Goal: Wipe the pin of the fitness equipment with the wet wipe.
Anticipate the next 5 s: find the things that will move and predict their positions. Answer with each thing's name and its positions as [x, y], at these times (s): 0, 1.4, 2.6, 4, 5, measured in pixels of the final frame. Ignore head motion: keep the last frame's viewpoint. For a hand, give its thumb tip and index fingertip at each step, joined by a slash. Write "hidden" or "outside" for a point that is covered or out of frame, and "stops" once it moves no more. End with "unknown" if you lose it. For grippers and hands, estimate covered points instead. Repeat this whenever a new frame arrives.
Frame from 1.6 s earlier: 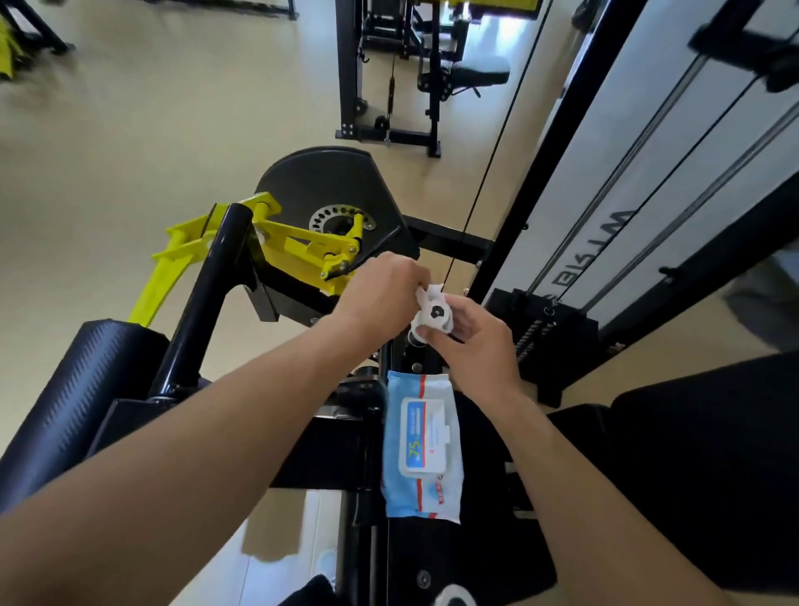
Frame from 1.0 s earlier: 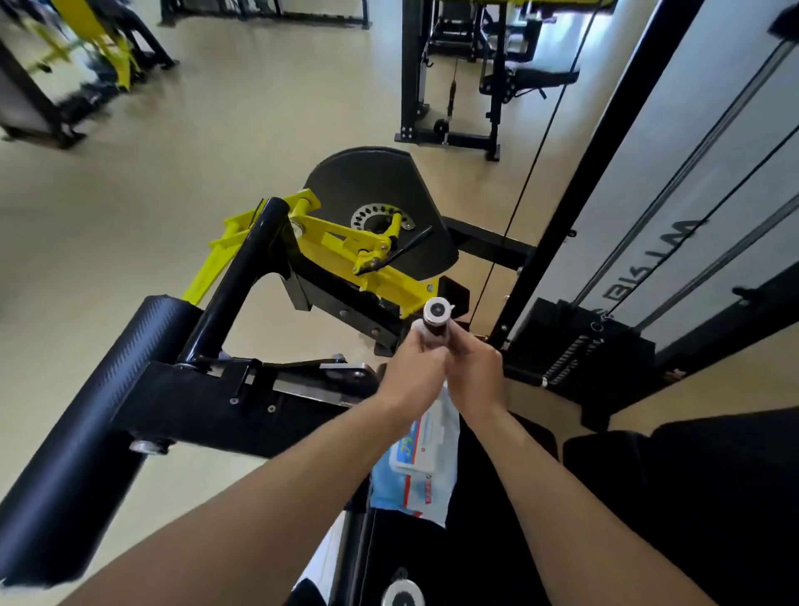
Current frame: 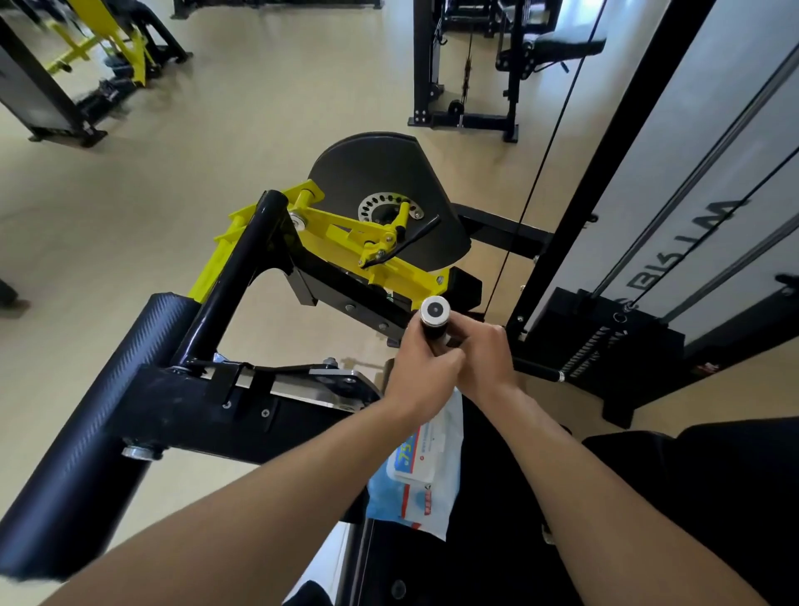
white wet wipe: hidden [430, 311] [430, 307] [422, 323] [438, 341]
left hand: [456, 362]/[457, 320] [455, 368]/[456, 305] [444, 362]/[439, 302] [412, 326]/[426, 301] [400, 321]/[416, 301]
right hand: [430, 342]/[425, 326] [441, 338]/[443, 311] [421, 330]/[433, 296] [419, 325]/[444, 280] [447, 337]/[446, 311]

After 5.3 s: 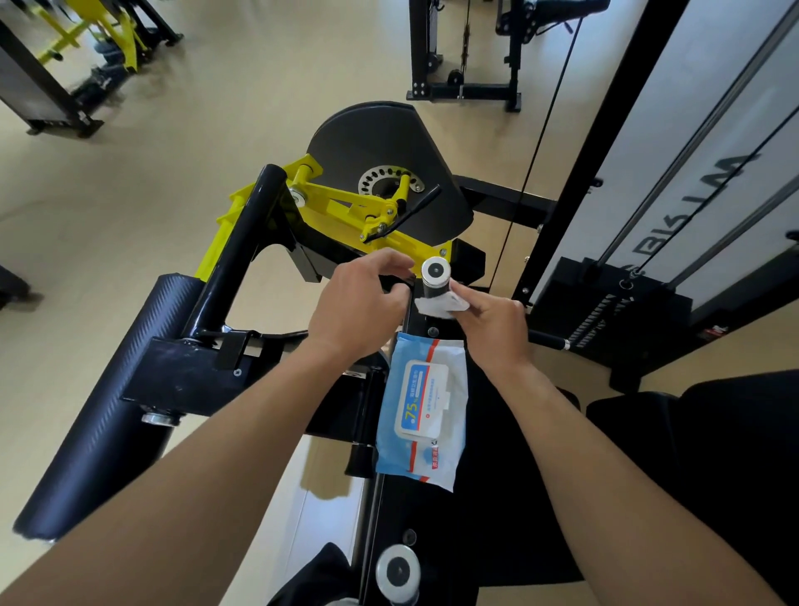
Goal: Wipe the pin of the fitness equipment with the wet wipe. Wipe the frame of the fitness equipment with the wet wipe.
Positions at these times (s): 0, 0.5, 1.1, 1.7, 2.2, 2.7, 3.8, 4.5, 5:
white wet wipe: [441, 305] [417, 288] [464, 297] outside outside [597, 587] [465, 312] [465, 332] [464, 374]
left hand: [399, 281]/[413, 260] [396, 276]/[407, 263] [321, 365]/[331, 335] outside outside [564, 550]/[531, 490] [464, 424]/[437, 374] [469, 428]/[437, 374] [452, 436]/[438, 374]
right hand: [449, 301]/[450, 275] [409, 281]/[423, 272] [456, 303]/[451, 277] outside outside [596, 576]/[577, 549] [462, 319]/[467, 310] [465, 330]/[462, 325] [465, 374]/[459, 363]

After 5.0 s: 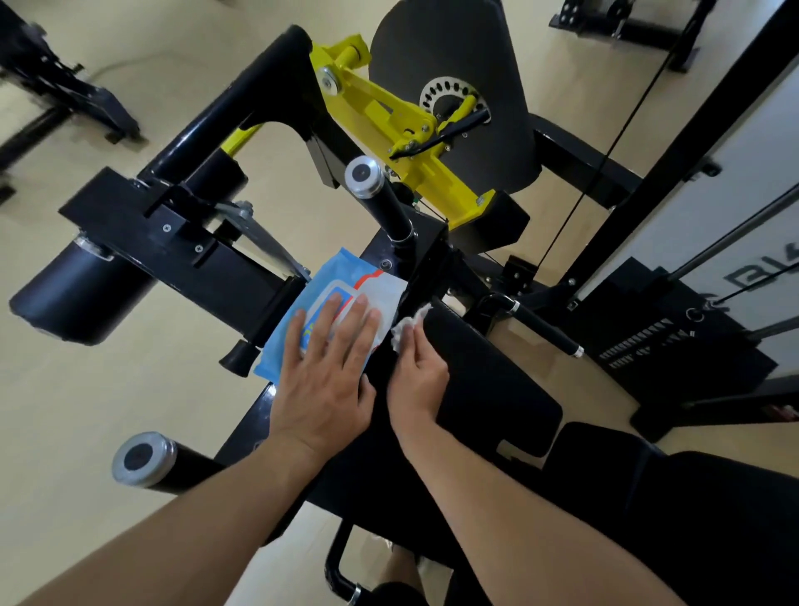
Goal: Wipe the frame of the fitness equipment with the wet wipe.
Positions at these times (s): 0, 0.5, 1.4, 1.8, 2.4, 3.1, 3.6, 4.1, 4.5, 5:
white wet wipe: [409, 325] [447, 294] [435, 278] [415, 314] [405, 335] [272, 528] [297, 493] [297, 511] [288, 496] [292, 511]
left hand: [358, 377]/[365, 309] [359, 378]/[364, 309] [366, 382]/[365, 311] [360, 381]/[366, 310] [371, 366]/[368, 311] [356, 479]/[374, 395] [264, 454]/[256, 412] [250, 453]/[252, 437] [251, 456]/[237, 474] [250, 458]/[232, 479]
right hand: [407, 325]/[412, 312] [426, 303]/[406, 306] [430, 283]/[446, 267] [408, 323]/[425, 298] [398, 352]/[419, 319] [288, 520]/[289, 483] [286, 509]/[325, 474] [297, 512]/[310, 476] [289, 503]/[318, 475] [269, 513]/[308, 478]

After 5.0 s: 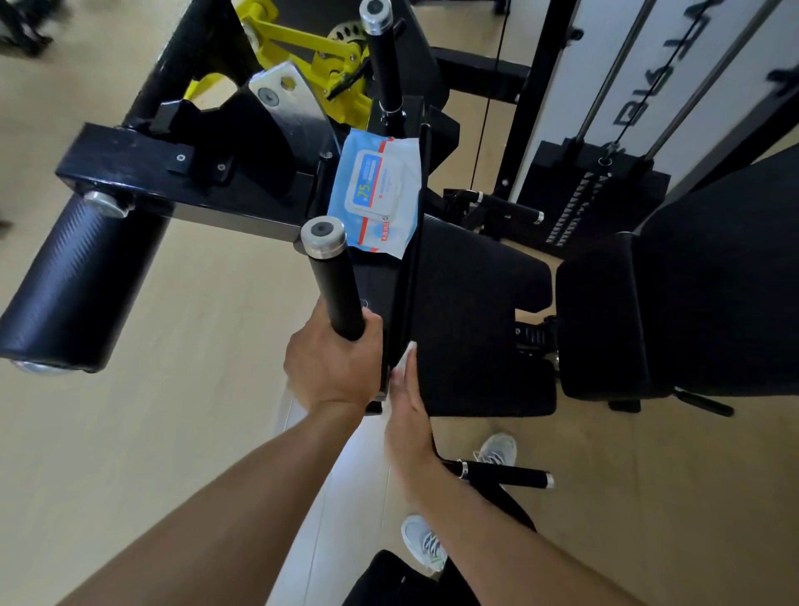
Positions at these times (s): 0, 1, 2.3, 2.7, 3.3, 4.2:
white wet wipe: [404, 360] [406, 349] [429, 147] [429, 138] [423, 188] [410, 288]
left hand: [361, 307]/[354, 329] [364, 307]/[349, 306] [413, 206]/[411, 178] [414, 208]/[412, 179] [394, 200]/[396, 157] [395, 246]/[410, 207]
right hand: [388, 367]/[404, 333] [399, 358]/[416, 334] [420, 144]/[429, 140] [434, 152]/[446, 139] [412, 249]/[420, 230] [403, 283]/[419, 260]

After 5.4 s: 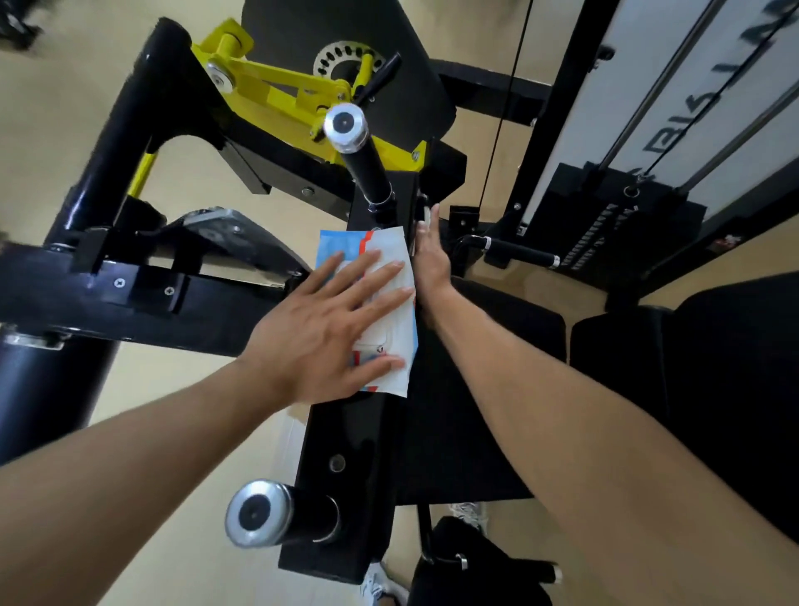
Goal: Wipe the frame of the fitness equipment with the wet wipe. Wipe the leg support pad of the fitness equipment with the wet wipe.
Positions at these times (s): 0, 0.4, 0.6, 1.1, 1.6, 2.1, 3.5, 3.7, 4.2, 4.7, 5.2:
white wet wipe: [426, 219] [414, 370] [402, 451] outside outside outside [301, 457] [303, 430] [301, 457] [290, 421] [312, 389]
left hand: [398, 356]/[406, 282] [341, 333]/[332, 273] [247, 441]/[238, 379] outside outside outside [225, 501]/[237, 486] [228, 488]/[244, 470] [230, 478]/[243, 463] [213, 480]/[225, 467] [222, 494]/[236, 480]
right hand: [433, 247]/[446, 219] [396, 377]/[413, 346] [392, 469]/[404, 431] outside outside outside [294, 438]/[307, 393] [286, 487]/[310, 465] [289, 502]/[316, 480] [276, 462]/[303, 415] [290, 448]/[321, 411]

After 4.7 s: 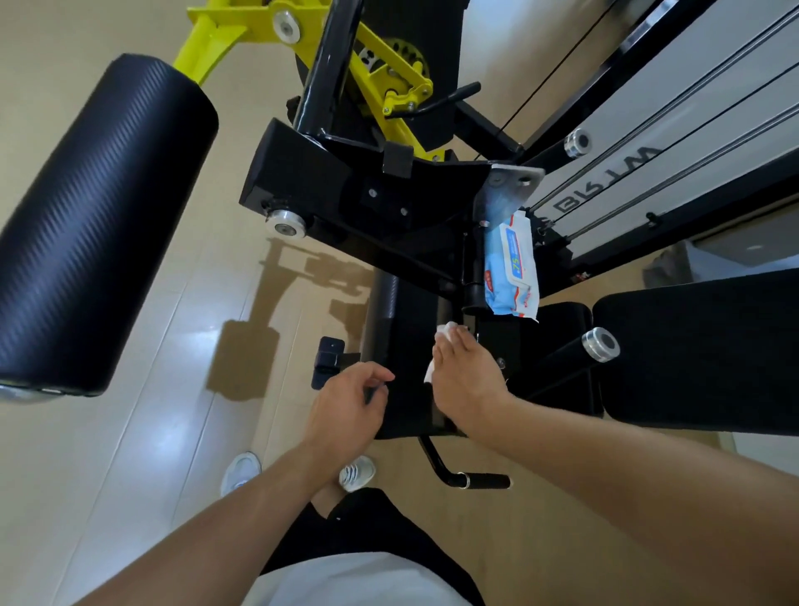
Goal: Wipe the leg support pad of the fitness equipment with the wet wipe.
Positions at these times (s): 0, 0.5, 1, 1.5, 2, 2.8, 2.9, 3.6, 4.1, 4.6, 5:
white wet wipe: [441, 340] [448, 319] hidden hidden hidden [477, 101] [453, 134] [448, 258] [450, 244] [448, 206] [453, 204]
left hand: [381, 385]/[394, 373] [384, 397]/[400, 385] [399, 407]/[411, 394] [368, 401]/[381, 391] [364, 396]/[380, 386] [439, 127]/[444, 115] [435, 131]/[439, 119] [416, 155]/[425, 152] [417, 153]/[425, 148] [417, 156]/[422, 149] [410, 161]/[418, 153]
right hand: [438, 369]/[443, 338] [434, 362]/[442, 339] [423, 382]/[422, 351] [431, 350]/[434, 321] [428, 417]/[425, 385] [468, 85]/[465, 96] [447, 120]/[448, 132] [458, 250]/[462, 250] [467, 233]/[466, 238] [452, 206]/[456, 199] [462, 191]/[455, 188]

